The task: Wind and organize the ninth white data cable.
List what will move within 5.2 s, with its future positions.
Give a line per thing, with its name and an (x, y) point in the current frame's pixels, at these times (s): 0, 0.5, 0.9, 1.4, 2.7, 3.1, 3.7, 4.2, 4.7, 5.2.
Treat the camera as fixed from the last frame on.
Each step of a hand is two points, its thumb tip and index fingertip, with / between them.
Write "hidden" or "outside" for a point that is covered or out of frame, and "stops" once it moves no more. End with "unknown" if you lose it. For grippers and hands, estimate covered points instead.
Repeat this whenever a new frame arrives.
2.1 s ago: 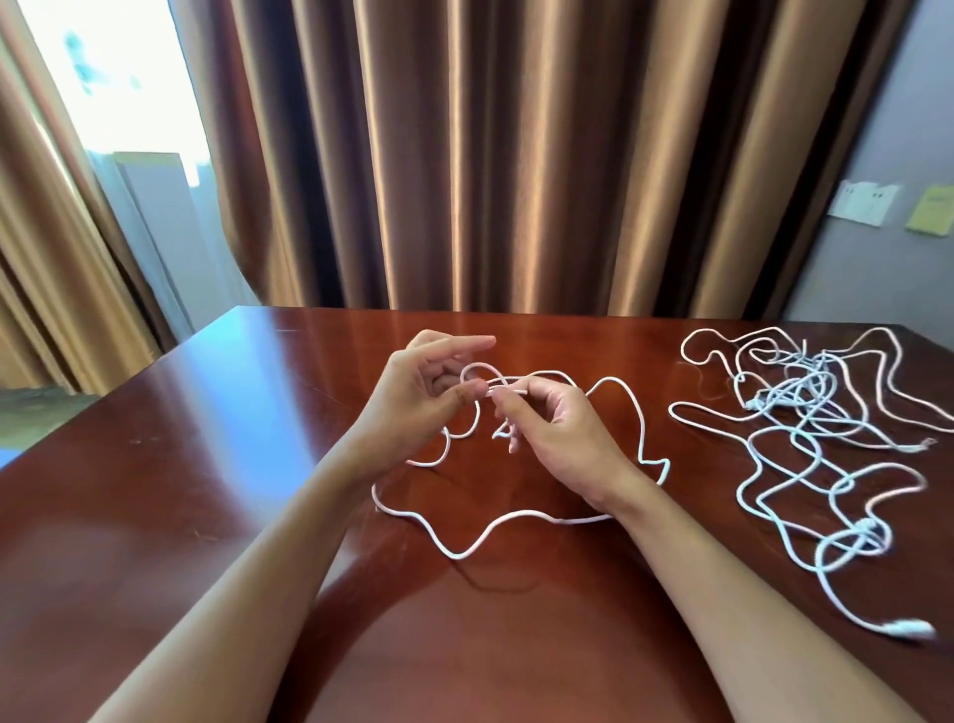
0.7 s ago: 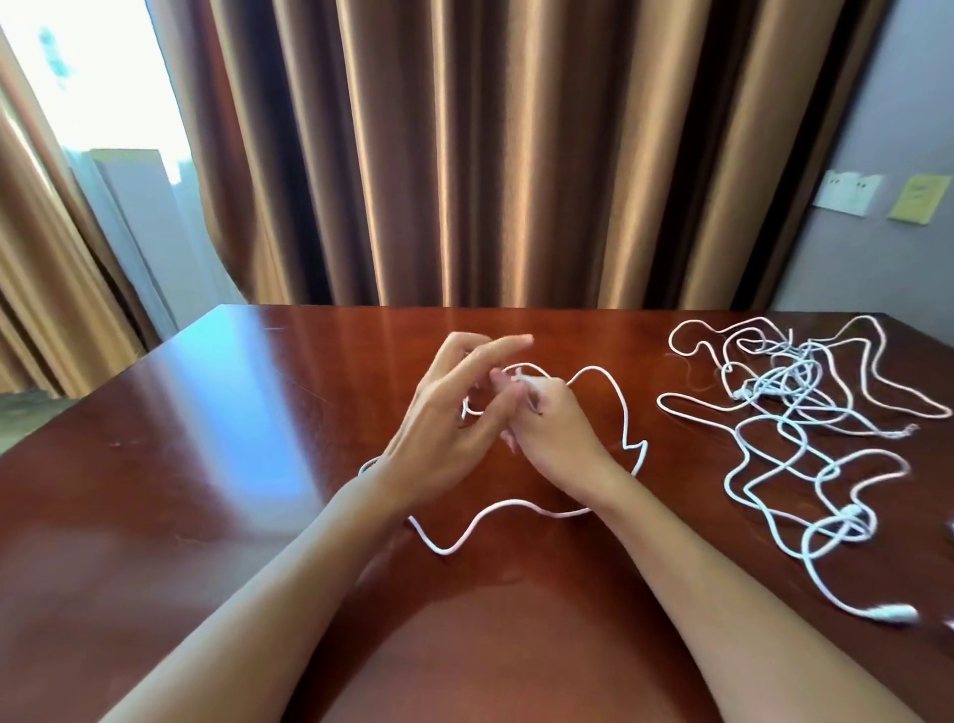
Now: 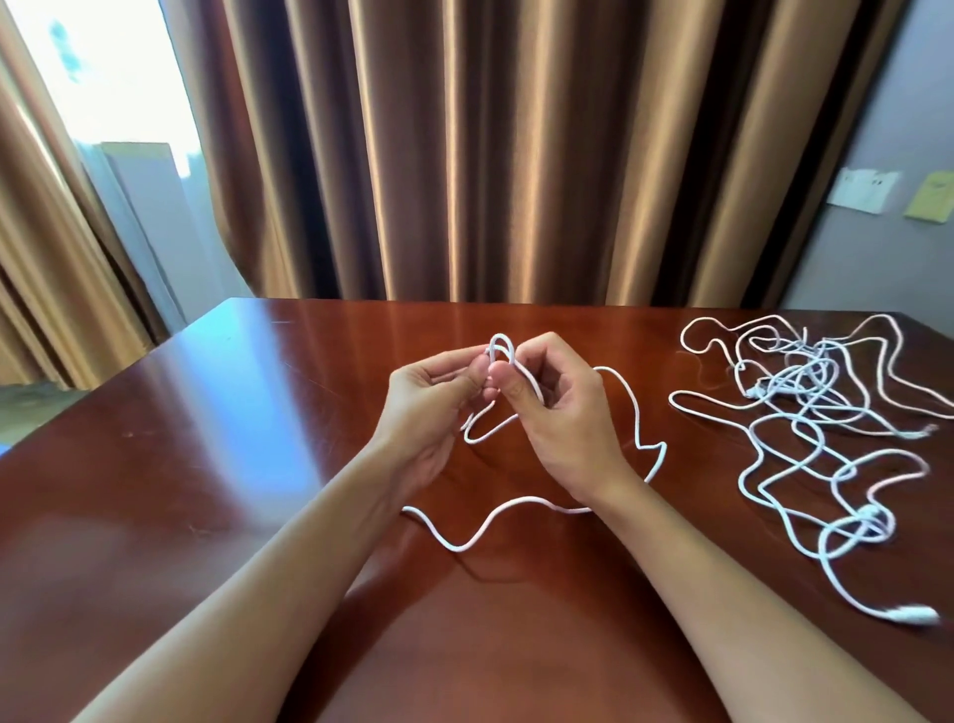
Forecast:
white data cable: (504, 373) (533, 387) (523, 400) (511, 392) (527, 406) (515, 398) (535, 381) (535, 401) (501, 414) (493, 411)
left hand: (492, 365)/(497, 355) (526, 408)/(538, 395) (551, 398)/(568, 358) (478, 360)/(486, 381) (515, 380)/(520, 382) (490, 357)/(496, 381) (520, 374)/(546, 402) (542, 400)/(538, 382) (483, 348)/(448, 403) (482, 349)/(447, 403)
right hand: (492, 359)/(503, 373) (492, 360)/(497, 390) (502, 408)/(504, 438) (469, 425)/(525, 418) (499, 424)/(516, 435) (479, 409)/(503, 438) (510, 364)/(489, 368) (519, 438)/(524, 470) (457, 437)/(489, 454) (460, 426)/(494, 452)

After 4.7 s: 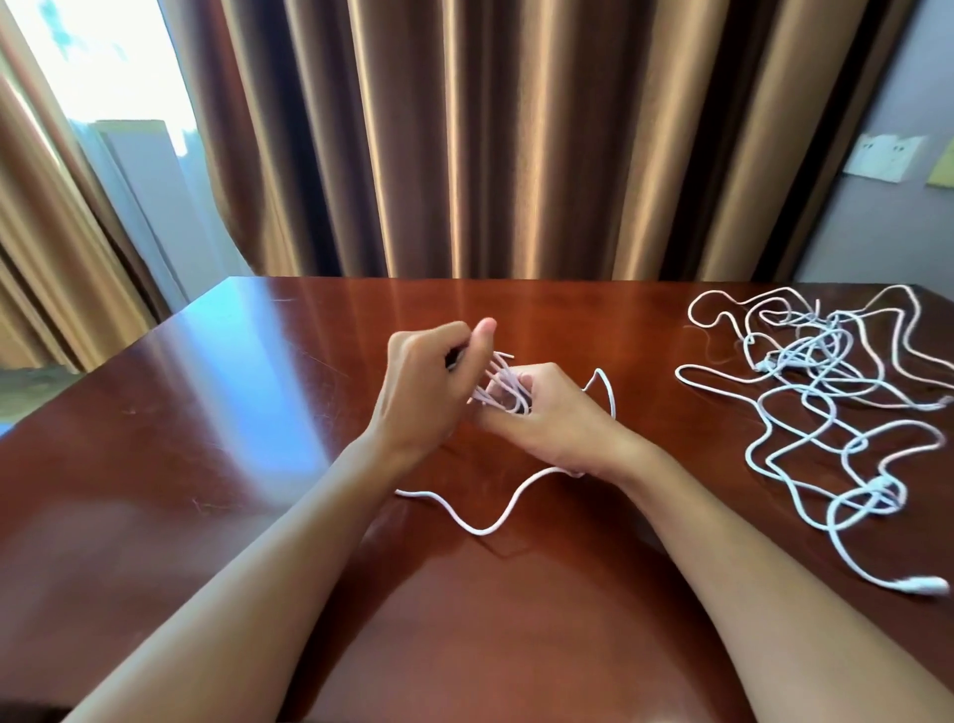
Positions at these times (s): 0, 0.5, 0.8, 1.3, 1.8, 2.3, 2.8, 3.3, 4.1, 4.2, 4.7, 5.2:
white data cable: (502, 386) (494, 383) (460, 353) (505, 392) (475, 360) (458, 378) (479, 380) (467, 376) (490, 408) (485, 415) (470, 374) (433, 346)
left hand: (484, 319)/(448, 375) (482, 321)/(447, 376) (431, 309)/(436, 368) (493, 322)/(491, 376) (419, 299)/(429, 380) (452, 306)/(421, 366) (444, 297)/(448, 366) (423, 298)/(418, 364) (496, 352)/(460, 397) (483, 357)/(449, 395) (466, 323)/(433, 377) (404, 322)/(398, 361)
right hand: (458, 410)/(490, 427) (461, 399)/(495, 426) (454, 398)/(487, 425) (493, 344)/(501, 343) (468, 376)/(452, 379) (460, 373)/(468, 376) (484, 376)/(456, 368) (477, 384)/(491, 371) (507, 354)/(516, 358) (510, 369)/(529, 381) (539, 351)/(556, 375) (432, 423)/(444, 417)

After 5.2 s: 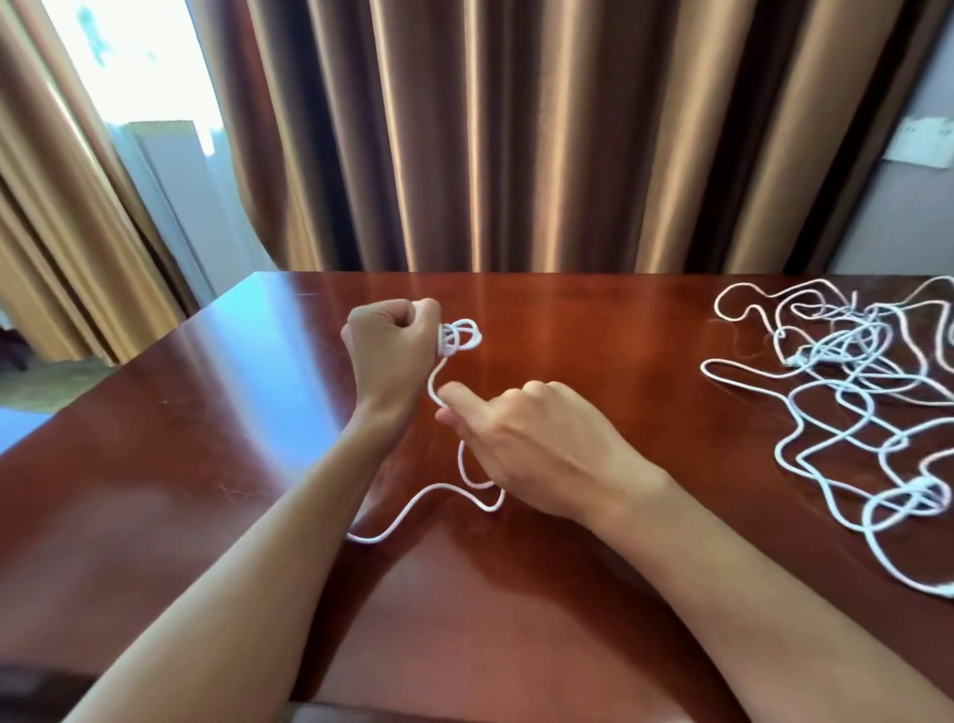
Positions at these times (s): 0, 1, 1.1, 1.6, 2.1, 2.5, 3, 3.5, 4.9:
white data cable: (453, 338) (470, 367) (473, 374) (497, 383) (470, 374) (497, 390) (469, 363) (494, 393) (469, 350)
left hand: (425, 315)/(419, 353) (420, 279)/(430, 355) (441, 279)/(421, 356) (460, 278)/(488, 363) (448, 285)/(440, 356) (491, 295)/(487, 370) (420, 287)/(444, 355) (495, 302)/(473, 366) (417, 273)/(448, 345)
right hand: (452, 415)/(465, 409) (454, 406)/(462, 420) (457, 410)/(464, 424) (507, 361)/(494, 358) (462, 396)/(483, 411) (507, 346)/(512, 365) (451, 408)/(465, 416) (502, 354)/(500, 363) (472, 404)/(480, 416)

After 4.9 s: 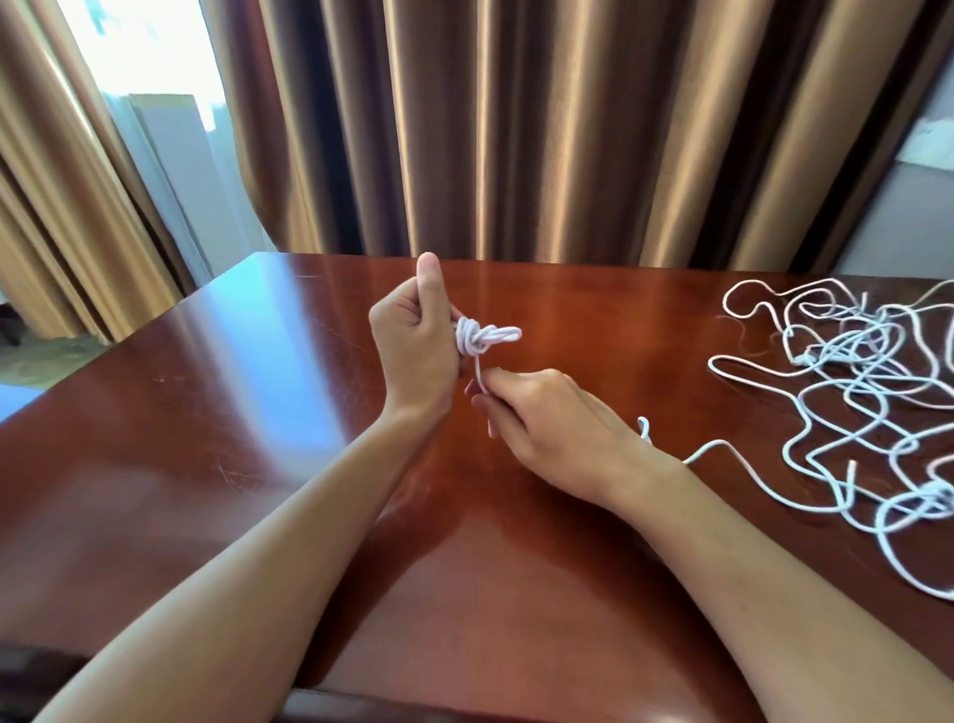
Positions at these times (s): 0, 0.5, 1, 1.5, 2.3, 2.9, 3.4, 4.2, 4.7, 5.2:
white data cable: (477, 337) (482, 362) (486, 354) (475, 345) (492, 382) (460, 337) (452, 349) (497, 404) (513, 380) (490, 322)
left hand: (427, 256)/(456, 331) (484, 278)/(455, 340) (469, 260)/(468, 335) (431, 260)/(436, 337) (501, 308)/(461, 353) (405, 260)/(422, 332) (420, 274)/(412, 337) (524, 355)/(478, 382) (524, 304)/(509, 377) (492, 281)/(493, 320)
right hand: (478, 392)/(486, 405) (491, 352)/(506, 354) (497, 370)/(496, 387) (483, 409)/(475, 411) (545, 351)/(512, 331) (502, 412)/(480, 446) (504, 432)/(484, 470) (621, 331)/(607, 360) (573, 351)/(546, 365) (522, 367)/(507, 305)

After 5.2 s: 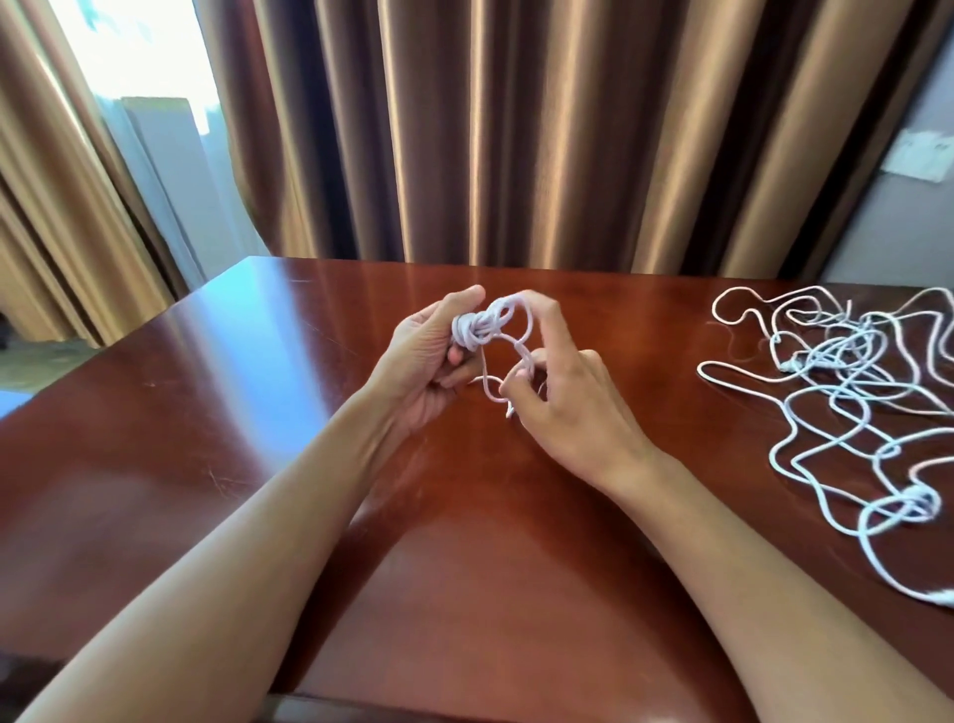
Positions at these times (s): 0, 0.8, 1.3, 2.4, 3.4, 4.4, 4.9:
white data cable: (481, 328) (476, 330) (486, 351) (478, 345) (477, 360) (478, 335) (466, 341)
left hand: (484, 287)/(484, 325) (471, 318)/(467, 321) (459, 293)/(443, 341) (463, 278)/(438, 335) (446, 290)/(431, 347) (469, 284)/(457, 328) (437, 321)/(431, 345)
right hand: (514, 372)/(499, 311) (517, 343)/(492, 336) (495, 365)/(472, 350) (451, 418)/(473, 420) (471, 407)/(477, 410) (476, 427)/(490, 403) (474, 430)/(465, 420)

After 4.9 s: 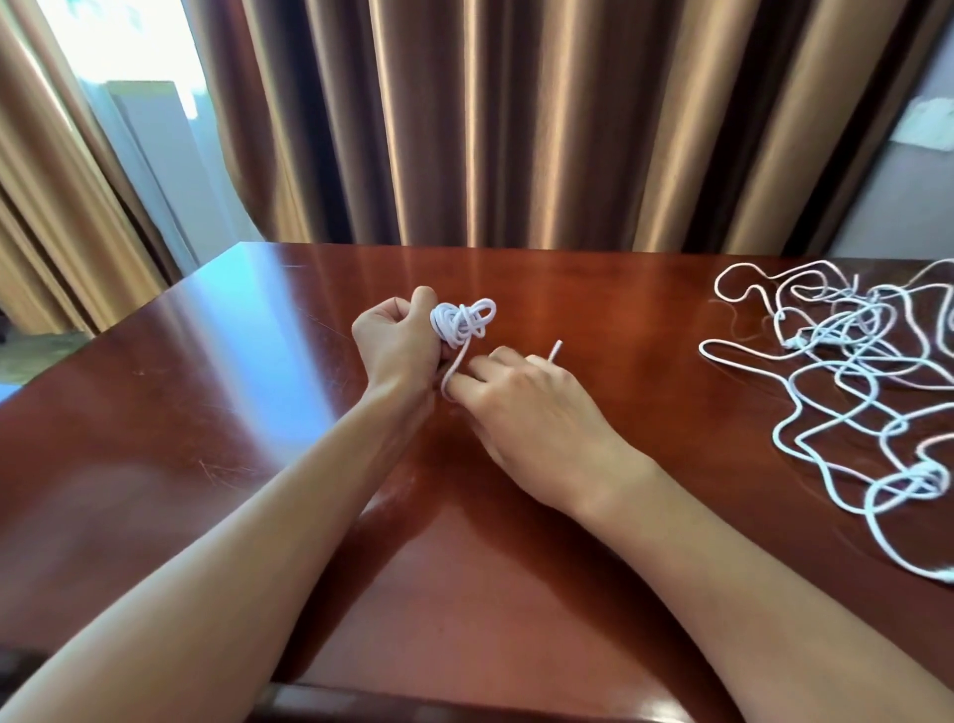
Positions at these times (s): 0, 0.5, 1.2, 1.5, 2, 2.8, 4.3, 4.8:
white data cable: (459, 322) (501, 378) (460, 320) (469, 346) (499, 347) (490, 370) (543, 335) (536, 328)
left hand: (429, 302)/(423, 327) (508, 310)/(468, 341) (441, 268)/(446, 318) (447, 294)/(427, 334) (494, 272)/(480, 329) (484, 295)/(448, 338) (525, 315)/(532, 300) (521, 309)/(520, 292)
right hand: (470, 413)/(459, 403) (516, 306)/(512, 306) (481, 366)/(464, 348) (464, 390)/(486, 396) (509, 336)/(488, 345) (490, 340)/(506, 356) (539, 292)/(580, 276) (565, 284)/(548, 262)

